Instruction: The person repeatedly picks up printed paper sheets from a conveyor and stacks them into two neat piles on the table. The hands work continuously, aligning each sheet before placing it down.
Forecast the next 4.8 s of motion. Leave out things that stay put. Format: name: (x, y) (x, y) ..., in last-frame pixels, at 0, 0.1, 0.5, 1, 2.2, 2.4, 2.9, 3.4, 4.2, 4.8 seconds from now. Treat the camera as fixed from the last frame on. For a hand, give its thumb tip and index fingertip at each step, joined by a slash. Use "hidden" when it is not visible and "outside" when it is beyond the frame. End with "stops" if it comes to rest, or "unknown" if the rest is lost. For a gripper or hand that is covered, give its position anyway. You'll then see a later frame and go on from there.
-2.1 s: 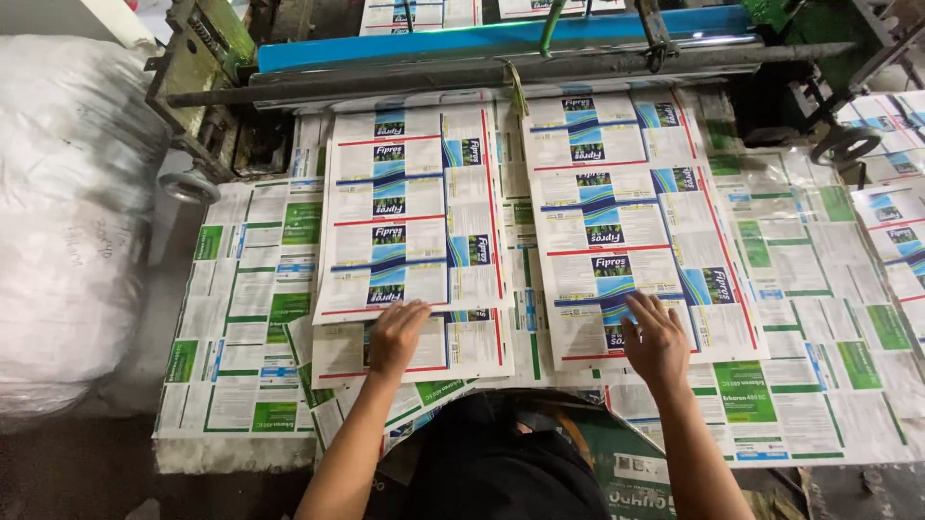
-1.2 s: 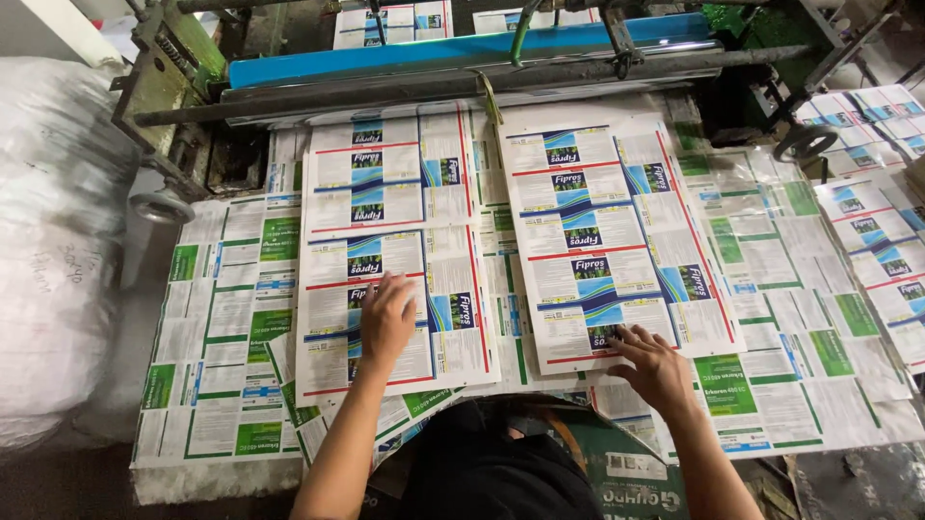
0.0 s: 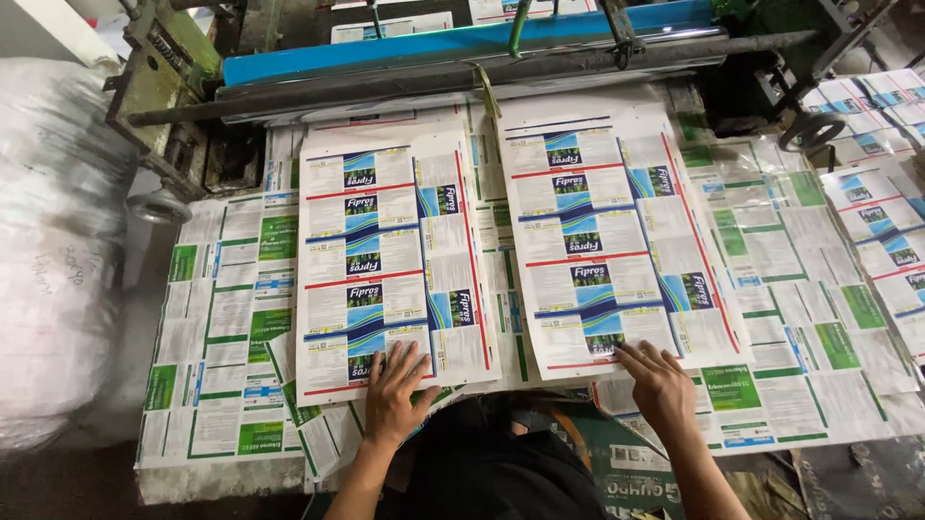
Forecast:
printed Fipros sheet: (619, 246) (618, 234) (609, 197) (601, 166) (583, 111) (583, 111) hidden hidden hidden hidden
printed Fipros sheet: (393, 267) (393, 267) (393, 267) (393, 267) (383, 237) (384, 213) (380, 181) (396, 131) (396, 131) hidden
printed Fipros sheet: hidden hidden (626, 248) (626, 248) (626, 248) (626, 248) (626, 248) (628, 237) (662, 205) (632, 193)
left hand: (440, 386)/(426, 357) (440, 386)/(426, 357) (438, 387)/(424, 358) (439, 387)/(426, 358) (413, 327)/(425, 317) (417, 294)/(428, 286) (406, 250)/(419, 235) (418, 366)/(414, 354) (411, 371)/(405, 371) (414, 381)/(407, 380)
right hand: (644, 366)/(620, 350) (638, 354)/(616, 340) (624, 301)/(602, 291) (610, 270)/(590, 242) (612, 260)/(609, 243) (612, 264)/(609, 252) (599, 358)/(600, 316) (604, 371)/(595, 322) (652, 312)/(637, 306) (616, 314)/(598, 298)

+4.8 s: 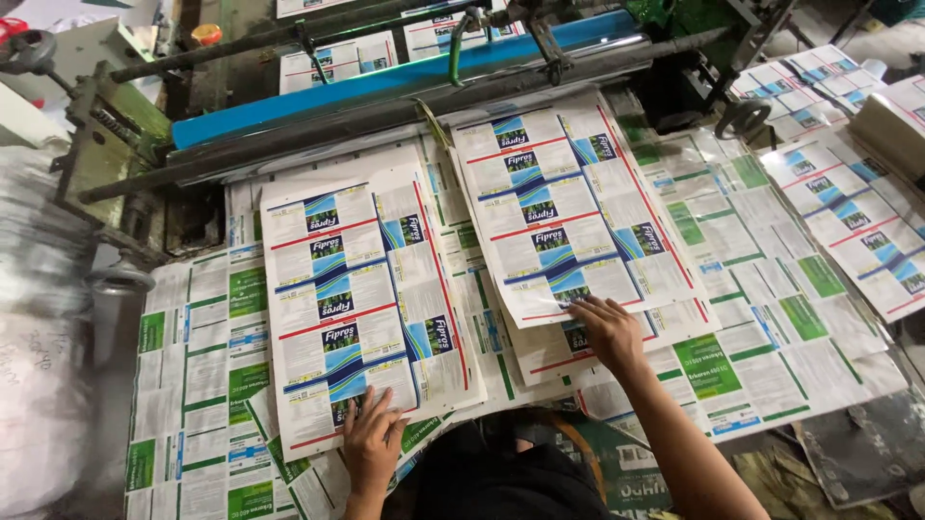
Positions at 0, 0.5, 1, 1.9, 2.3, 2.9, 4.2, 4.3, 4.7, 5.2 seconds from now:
printed Fipros sheet: (567, 205) (570, 186) (549, 139) (549, 139) hidden hidden hidden hidden hidden hidden
printed Fipros sheet: (364, 300) (364, 300) (375, 300) (361, 244) (363, 224) (349, 190) hidden hidden hidden hidden
printed Fipros sheet: (614, 335) (614, 335) (614, 335) (614, 335) (614, 335) (614, 335) (532, 230) (536, 228) (547, 181) (515, 156)
left hand: (404, 415)/(397, 415) (401, 421)/(398, 417) (363, 403)/(366, 394) (375, 335)/(387, 328) (383, 299)/(388, 285) (423, 422)/(407, 396) (412, 407)/(406, 405) (409, 409)/(406, 405) (400, 408)/(401, 405) (383, 406)/(391, 406)
right hand: (591, 319)/(571, 306) (557, 275)/(545, 253) (569, 269)/(560, 244) (566, 265)/(562, 249) (567, 269)/(560, 258) (592, 378)/(584, 329) (614, 336)/(593, 334) (607, 329)/(593, 326) (572, 279)/(556, 268) (564, 264)/(551, 246)

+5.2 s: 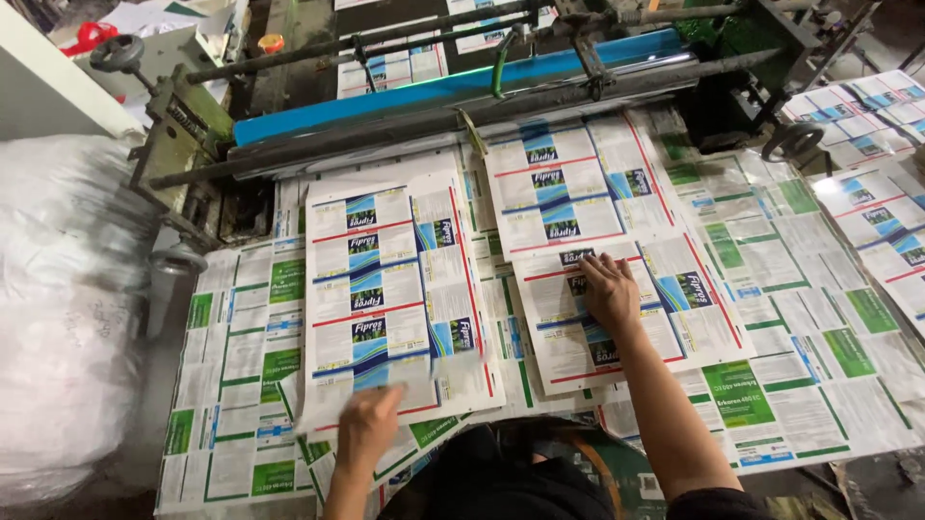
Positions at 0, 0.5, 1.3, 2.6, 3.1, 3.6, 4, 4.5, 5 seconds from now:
printed Fipros sheet: (393, 296) (393, 275) (389, 216) (384, 160) hidden hidden hidden hidden hidden
printed Fipros sheet: (630, 311) (630, 311) (630, 311) (577, 228) (589, 200) (557, 161) (557, 161) (557, 161) hidden
printed Fipros sheet: hidden (386, 373) (386, 373) (386, 373) (385, 304) (368, 276) (379, 269) (369, 233) (373, 195)
printed Fipros sheet: hidden hidden hidden hidden (605, 309) (605, 309) (605, 309) (605, 309) (563, 278)
left hand: (401, 397)/(408, 398) (404, 383)/(413, 374) (401, 281)/(411, 272) (429, 409)/(424, 388) (419, 400)/(416, 403) (371, 357)/(379, 351) (404, 378)/(415, 364) (404, 303)/(413, 296) (408, 299)/(410, 286)
right hand: (593, 277)/(582, 259) (590, 273)/(585, 262) (602, 387)/(597, 346) (616, 346)/(595, 339) (584, 290)/(573, 278) (585, 274)/(579, 254) (577, 299)/(576, 279) (598, 362)/(595, 343) (600, 388)/(586, 348)

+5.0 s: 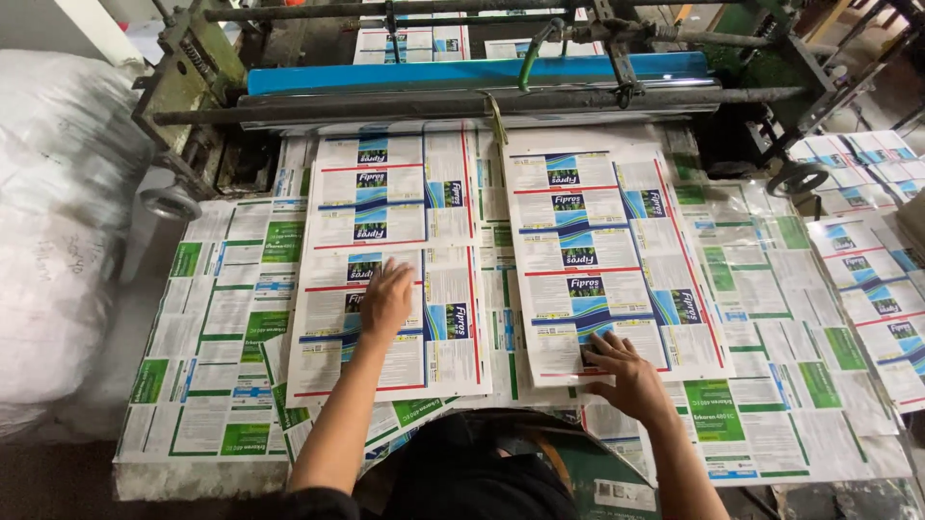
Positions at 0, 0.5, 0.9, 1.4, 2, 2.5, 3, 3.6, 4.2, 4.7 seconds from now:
printed Fipros sheet: (614, 263) (625, 185) (615, 220) (614, 189) (607, 153) (607, 153) (607, 153) hidden hidden hidden
printed Fipros sheet: (390, 321) (390, 321) (390, 321) (390, 321) (401, 275) (408, 257) (414, 213) (498, 165) stops
printed Fipros sheet: hidden hidden hidden (668, 284) (668, 284) (668, 284) (668, 284) (668, 284) (852, 236) (717, 187)
left hand: (409, 282)/(412, 269) (429, 391)/(417, 365) (424, 386)/(419, 367) (424, 388)/(417, 369) (397, 358)/(400, 362) (414, 373)/(426, 361) (418, 309)/(433, 298) (416, 324)/(421, 303) (405, 380)/(403, 349) (422, 370)/(415, 346)
right hand: (590, 388)/(580, 348) (638, 311)/(630, 303) (602, 361)/(586, 351) (582, 296)/(569, 284) (579, 280)/(577, 260) (580, 281)/(578, 267) (579, 282)/(577, 269) (593, 336)/(592, 312) (618, 343)/(611, 338) (613, 336)/(595, 317)

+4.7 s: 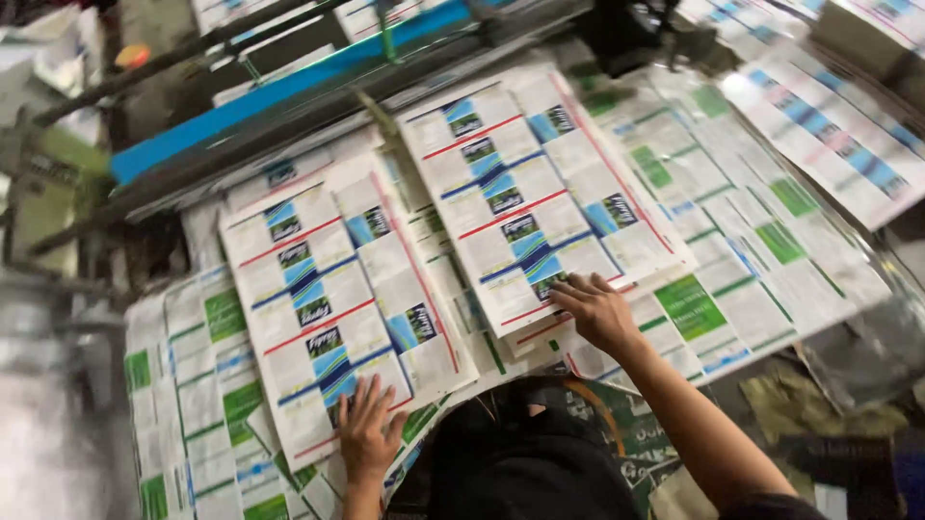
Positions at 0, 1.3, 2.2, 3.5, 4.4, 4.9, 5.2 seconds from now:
printed Fipros sheet: (535, 195) (466, 163) (466, 163) hidden hidden hidden hidden
printed Fipros sheet: (347, 306) (337, 323) (335, 260) (313, 196) hidden hidden hidden
printed Fipros sheet: hidden (553, 282) (553, 282) (482, 244) (495, 192) (443, 173) (443, 173)
printed Fipros sheet: hidden hidden (382, 388) (382, 388) (352, 328) (294, 339) (339, 324)
left hand: (406, 410)/(392, 388) (370, 407)/(373, 393) (385, 325)/(394, 313) (414, 421)/(405, 398) (409, 421)/(402, 425) (343, 382)/(349, 382) (408, 418)/(417, 403)
right hand: (575, 309)/(551, 296) (554, 250)/(544, 235) (552, 252)/(544, 238) (606, 306)/(586, 306) (551, 258)/(530, 243) (551, 252)/(539, 236) (550, 253)/(539, 238)

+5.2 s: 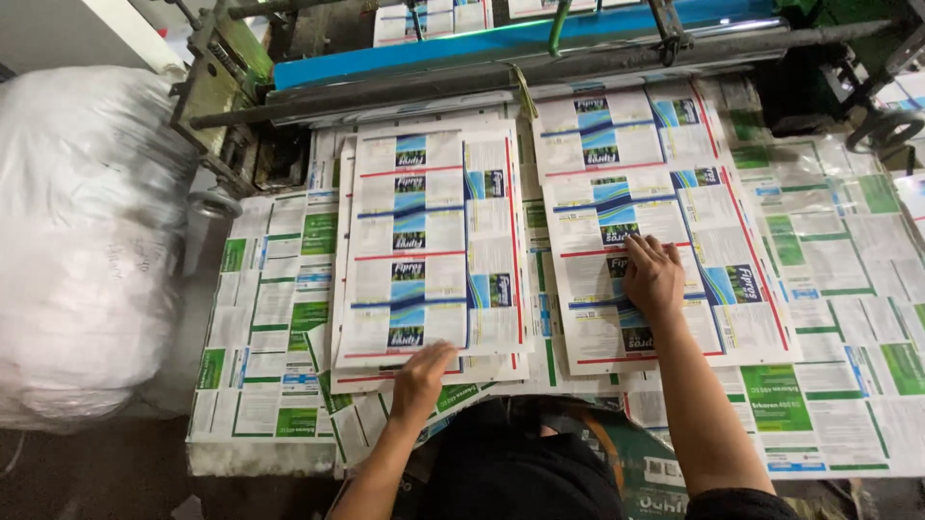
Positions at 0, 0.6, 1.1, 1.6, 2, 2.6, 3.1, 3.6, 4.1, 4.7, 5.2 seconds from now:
printed Fipros sheet: (426, 246) (424, 183) (420, 136) (420, 136) (420, 136) hidden hidden hidden hidden hidden hidden
printed Fipros sheet: (665, 267) (665, 267) (660, 237) (631, 206) (630, 211) (644, 168) (615, 120) (615, 120) (615, 120) hidden hidden
printed Fipros sheet: (434, 373) (434, 373) (434, 373) (434, 373) (434, 373) (434, 373) (416, 254) (412, 230) (404, 186) (413, 143) (413, 143)
printed Fipros sheet: hidden hidden hidden (639, 330) (639, 330) (639, 330) (639, 330) (639, 330) (639, 330) (666, 244) (646, 221)
left hand: (437, 360)/(450, 349) (439, 266)/(452, 259) (453, 292)/(455, 277) (457, 372)/(444, 336) (457, 372)/(448, 337) (456, 375)/(445, 339) (429, 341)/(429, 346) (433, 333)/(446, 324) (428, 264)/(442, 257) (455, 301)/(454, 284) (451, 375)/(449, 350)
right hand: (633, 256)/(627, 238) (632, 333)/(634, 313) (635, 373)/(628, 323) (698, 304)/(672, 293) (639, 338)/(618, 323) (614, 268)/(603, 251) (621, 270)/(615, 243) (621, 272)/(619, 248) (632, 350)/(639, 324) (641, 371)/(623, 340) (687, 320)/(657, 315)

